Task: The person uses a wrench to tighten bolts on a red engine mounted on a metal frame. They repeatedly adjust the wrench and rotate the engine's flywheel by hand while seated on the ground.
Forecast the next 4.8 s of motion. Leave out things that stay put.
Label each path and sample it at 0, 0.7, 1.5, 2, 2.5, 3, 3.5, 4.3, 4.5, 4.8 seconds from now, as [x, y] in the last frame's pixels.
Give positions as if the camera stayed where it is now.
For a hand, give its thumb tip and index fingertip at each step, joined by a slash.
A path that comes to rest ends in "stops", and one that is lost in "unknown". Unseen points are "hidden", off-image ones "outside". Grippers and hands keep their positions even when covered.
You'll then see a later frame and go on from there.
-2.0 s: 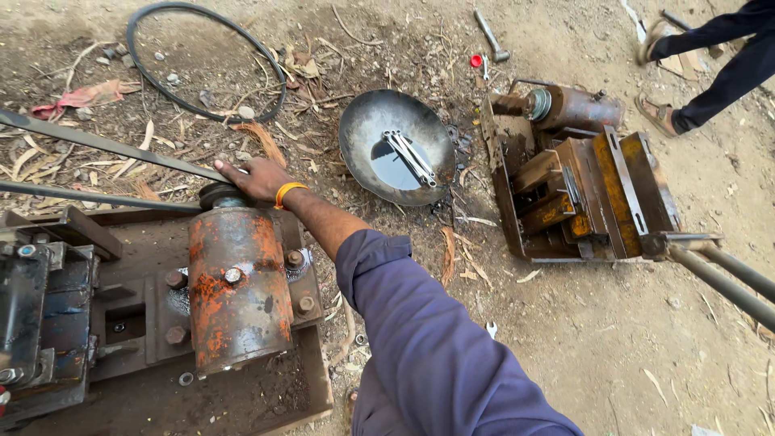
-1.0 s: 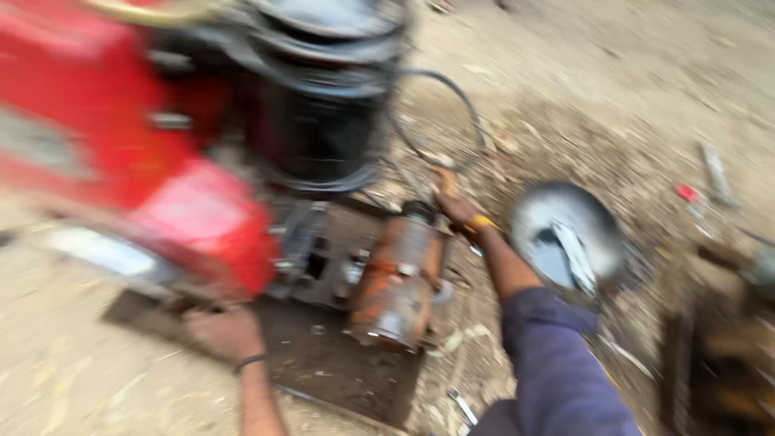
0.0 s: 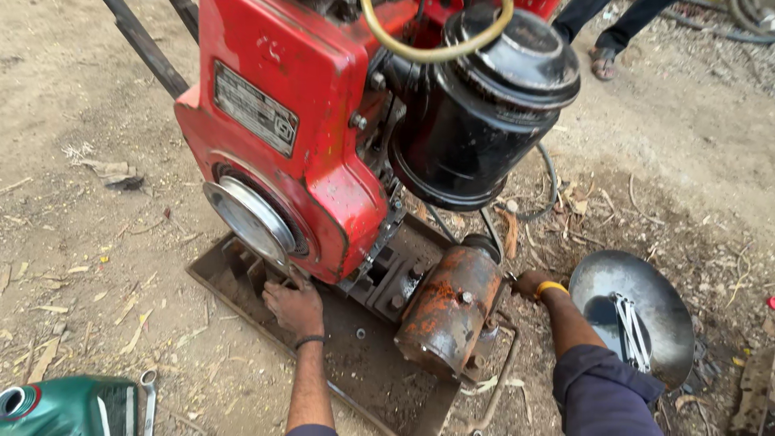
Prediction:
silver double open-end wrench: [512, 279] [508, 281] hidden hidden [505, 219] [490, 225] [396, 287] [390, 286] stops
black rubber drive belt: [489, 225] [492, 233] [509, 226] [515, 210] [526, 223] stops
left hand: [295, 268]/[278, 283] [289, 270]/[268, 283] [273, 277]/[279, 286] [280, 275]/[275, 285] [279, 271]/[266, 282] [280, 272]/[267, 283] stops
right hand: [498, 289]/[508, 293] [494, 282]/[503, 294] [511, 255]/[511, 267] [525, 224]/[532, 243] [506, 223]/[515, 236] [480, 221]/[486, 228] [400, 278]/[387, 266] [374, 268]/[376, 278] [367, 268]/[379, 270] [382, 286]/[398, 285]

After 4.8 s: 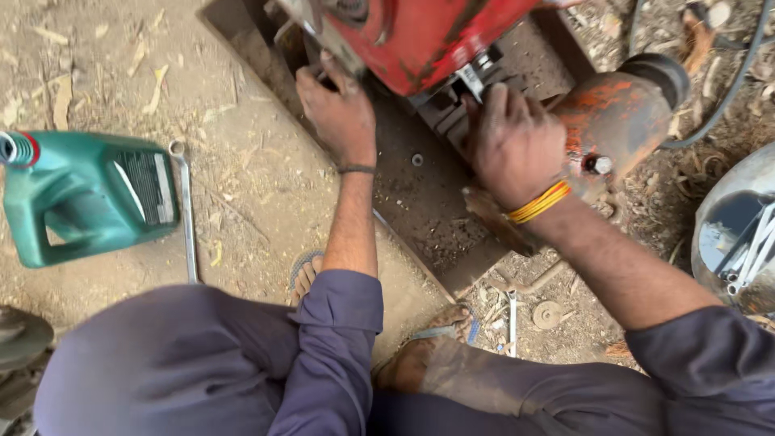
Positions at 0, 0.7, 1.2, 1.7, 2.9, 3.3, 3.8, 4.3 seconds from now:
silver double open-end wrench: [487, 107] [630, 41] [486, 119] [467, 121] [467, 119] [506, 98] [587, 72] [437, 131]
left hand: [329, 55]/[317, 72] [336, 50]/[318, 67] [347, 51]/[338, 67] [348, 55]/[340, 69] [340, 54]/[335, 68] [342, 54]/[319, 64] [345, 52]/[336, 69] [345, 55]/[330, 66]
right hand: [470, 110]/[495, 113] [617, 58]/[622, 79] [488, 117]/[479, 129] [472, 105]/[459, 119] [472, 93]/[461, 131] [509, 83]/[517, 114] [596, 75]/[567, 73] [435, 135]/[426, 147]

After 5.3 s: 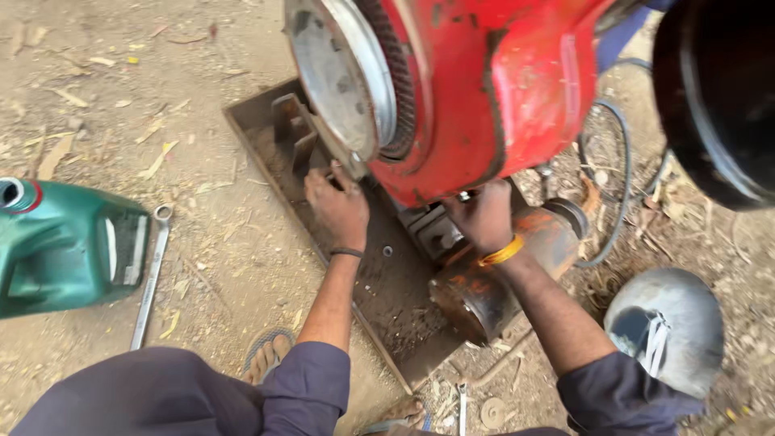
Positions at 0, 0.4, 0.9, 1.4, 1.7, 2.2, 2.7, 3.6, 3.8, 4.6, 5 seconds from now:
silver double open-end wrench: [469, 197] [439, 197] [445, 199] [437, 193] [441, 189] [580, 182] [612, 236] [606, 234] [607, 233] [496, 212] [432, 233]
left hand: [335, 160]/[318, 168] [328, 162]/[323, 175] [330, 163]/[324, 176] [333, 171]/[320, 177] [328, 175]/[322, 181] [339, 167]/[329, 175] [338, 166]/[318, 171] [341, 164]/[325, 169] [341, 165]/[328, 172] [416, 204]/[386, 184] [449, 243]/[454, 238]
right hand: [439, 192]/[449, 177] [425, 196]/[441, 176] [434, 201]/[442, 176] [433, 199]/[444, 170] [437, 199]/[447, 177] [569, 175]/[576, 179] [598, 220]/[607, 236] [593, 218]/[601, 231] [595, 218]/[600, 232] [496, 184]/[478, 192] [474, 190]/[454, 198]

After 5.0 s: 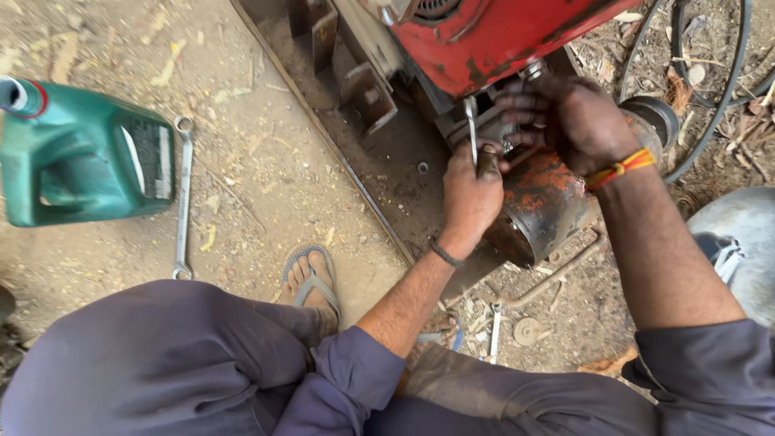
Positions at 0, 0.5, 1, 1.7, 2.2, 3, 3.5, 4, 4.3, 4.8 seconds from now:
silver double open-end wrench: [473, 139] [501, 134] [486, 135] [408, 138] [523, 129] [530, 124] [474, 138] [503, 126] [517, 131] [450, 131]
left hand: [494, 150]/[500, 145] [499, 106]/[527, 119] [492, 97]/[505, 116] [417, 114]/[428, 117] [535, 137]/[552, 129] [543, 124]/[558, 118] [483, 152]/[500, 160] [508, 136]/[528, 144] [521, 123]/[542, 122] [453, 122]/[460, 132]
right hand: [532, 79]/[504, 92] [519, 60]/[514, 95] [513, 52]/[499, 47] [511, 46]/[496, 41] [518, 60]/[499, 71] [525, 53]/[511, 69] [515, 57]/[508, 51] [515, 54]/[503, 54] [517, 67]/[506, 50] [492, 34]/[468, 54]

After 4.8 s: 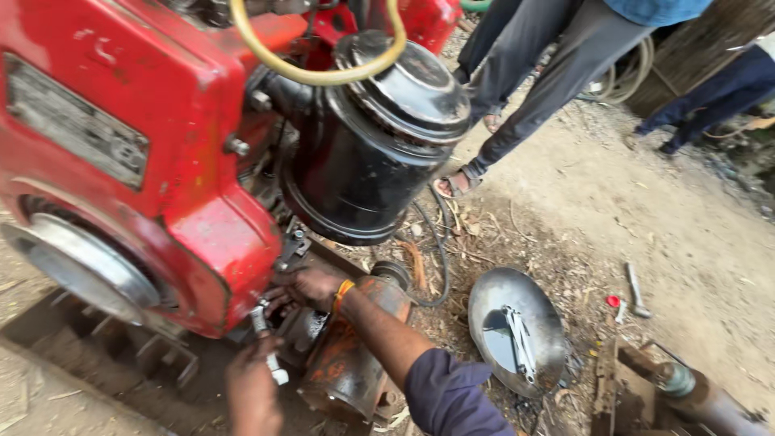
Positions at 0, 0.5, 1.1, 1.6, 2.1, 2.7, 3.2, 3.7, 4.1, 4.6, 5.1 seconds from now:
silver double open-end wrench: [268, 344] [280, 340] [288, 339] [286, 340] [261, 363] [276, 365] [284, 357] [298, 335] [306, 327] [295, 335] [268, 351]
left hand: [266, 336]/[278, 340] [284, 340]/[295, 336] [296, 341]/[310, 340] [290, 342]/[305, 342] [261, 343]/[264, 339] [269, 347]/[274, 337] [284, 348]/[298, 341] [298, 331]/[309, 334] [302, 313]/[316, 317] [288, 313]/[305, 327] [272, 318]/[282, 339]
right hand: [260, 273]/[250, 289] [261, 271]/[251, 285] [264, 269]/[266, 294] [266, 270]/[258, 287] [269, 273]/[257, 288] [267, 270]/[262, 293] [269, 270]/[256, 289] [287, 293]/[276, 293] [285, 273]/[287, 282] [287, 274]/[288, 280] [284, 277]/[274, 285]

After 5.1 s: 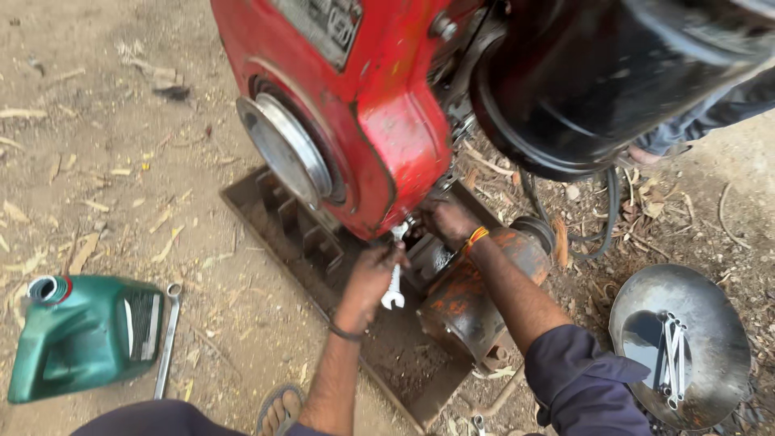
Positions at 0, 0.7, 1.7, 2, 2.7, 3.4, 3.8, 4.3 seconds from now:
silver double open-end wrench: [396, 266] [425, 256] [430, 256] [443, 244] [430, 259] [378, 258] [416, 261] [401, 260]
left hand: [405, 239]/[410, 260] [422, 228]/[437, 242] [425, 225]/[439, 241] [428, 217]/[446, 224] [418, 229]/[428, 230] [384, 249]/[378, 272] [412, 233]/[426, 254] [411, 227]/[424, 245]
right hand: [419, 204]/[409, 210] [420, 201]/[417, 209] [425, 202]/[426, 212] [426, 206]/[428, 216] [427, 213]/[427, 223] [416, 205]/[405, 210] [418, 203]/[412, 213] [410, 203]/[402, 212]

